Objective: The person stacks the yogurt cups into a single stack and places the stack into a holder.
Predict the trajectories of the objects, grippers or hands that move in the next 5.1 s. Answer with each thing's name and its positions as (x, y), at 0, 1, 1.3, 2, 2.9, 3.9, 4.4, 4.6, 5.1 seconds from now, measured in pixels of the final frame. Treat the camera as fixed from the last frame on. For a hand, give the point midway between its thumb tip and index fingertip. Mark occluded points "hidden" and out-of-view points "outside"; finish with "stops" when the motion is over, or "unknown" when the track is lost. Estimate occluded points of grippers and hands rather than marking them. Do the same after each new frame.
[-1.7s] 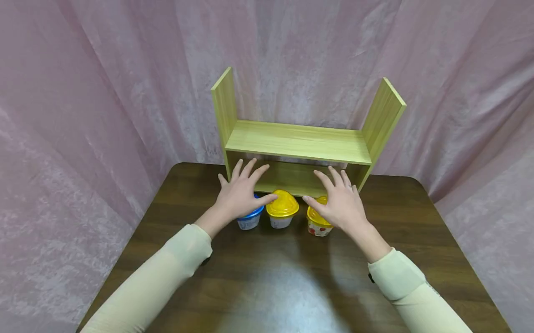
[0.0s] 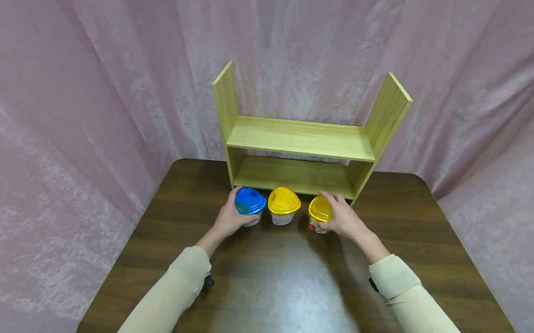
yellow-lidded yogurt cup with strawberry picture: (320, 214) (321, 195) (312, 187) (285, 176) (250, 181) (245, 187) stops
right hand: (315, 207) (315, 188) (306, 180) (279, 169) (242, 176) (237, 182) (244, 175) (256, 175) (275, 192)

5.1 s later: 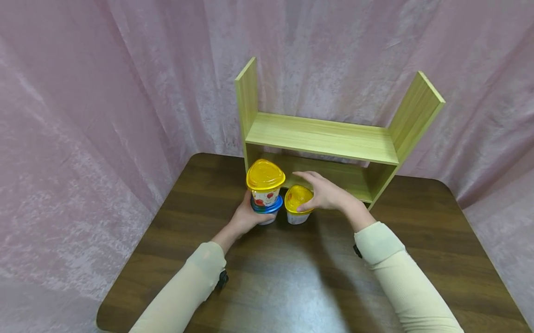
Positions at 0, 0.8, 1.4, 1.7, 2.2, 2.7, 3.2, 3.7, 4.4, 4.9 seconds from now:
yellow-lidded yogurt cup with white text label: (299, 204) (299, 204) (311, 203) (321, 188) (317, 163) (294, 142) (277, 146) (268, 151) stops
right hand: (292, 190) (295, 200) (307, 199) (316, 184) (312, 154) (290, 134) (273, 135) (263, 141) (262, 140) (269, 137)

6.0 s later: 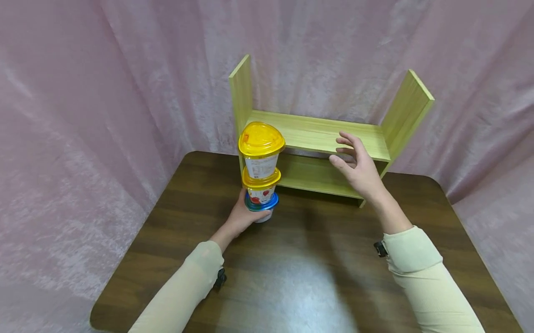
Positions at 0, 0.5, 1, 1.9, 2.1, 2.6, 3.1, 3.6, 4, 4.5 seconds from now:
yogurt cup with blue lid: (263, 207) (262, 207) (263, 207) (262, 207) (263, 207) (263, 208) (266, 208) (275, 207) (283, 203) (291, 195)
yellow-lidded yogurt cup with strawberry picture: (261, 187) (261, 187) (261, 187) (261, 187) (261, 187) (263, 187) (267, 186) (280, 185) (288, 179) (298, 169)
yellow-lidded yogurt cup with white text label: (261, 150) (261, 150) (261, 150) (261, 150) (261, 150) (263, 150) (270, 148) (284, 144) (292, 138) (302, 124)
left hand: (258, 195) (258, 194) (259, 196) (260, 196) (260, 196) (260, 197) (263, 197) (274, 195) (281, 191) (291, 183)
right hand: (332, 144) (371, 151) (401, 152) (386, 150) stops

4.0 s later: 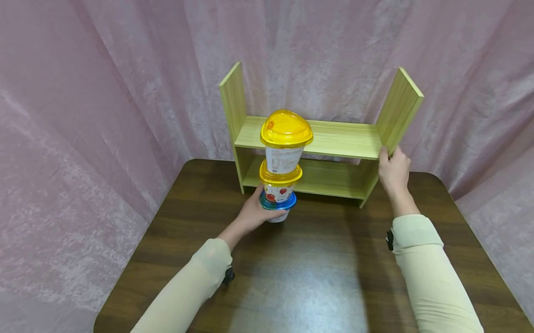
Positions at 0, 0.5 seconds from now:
yogurt cup with blue lid: (279, 206) (287, 198)
yellow-lidded yogurt cup with strawberry picture: (280, 182) (288, 172)
yellow-lidded yogurt cup with white text label: (285, 142) (294, 127)
left hand: (277, 194) (286, 186)

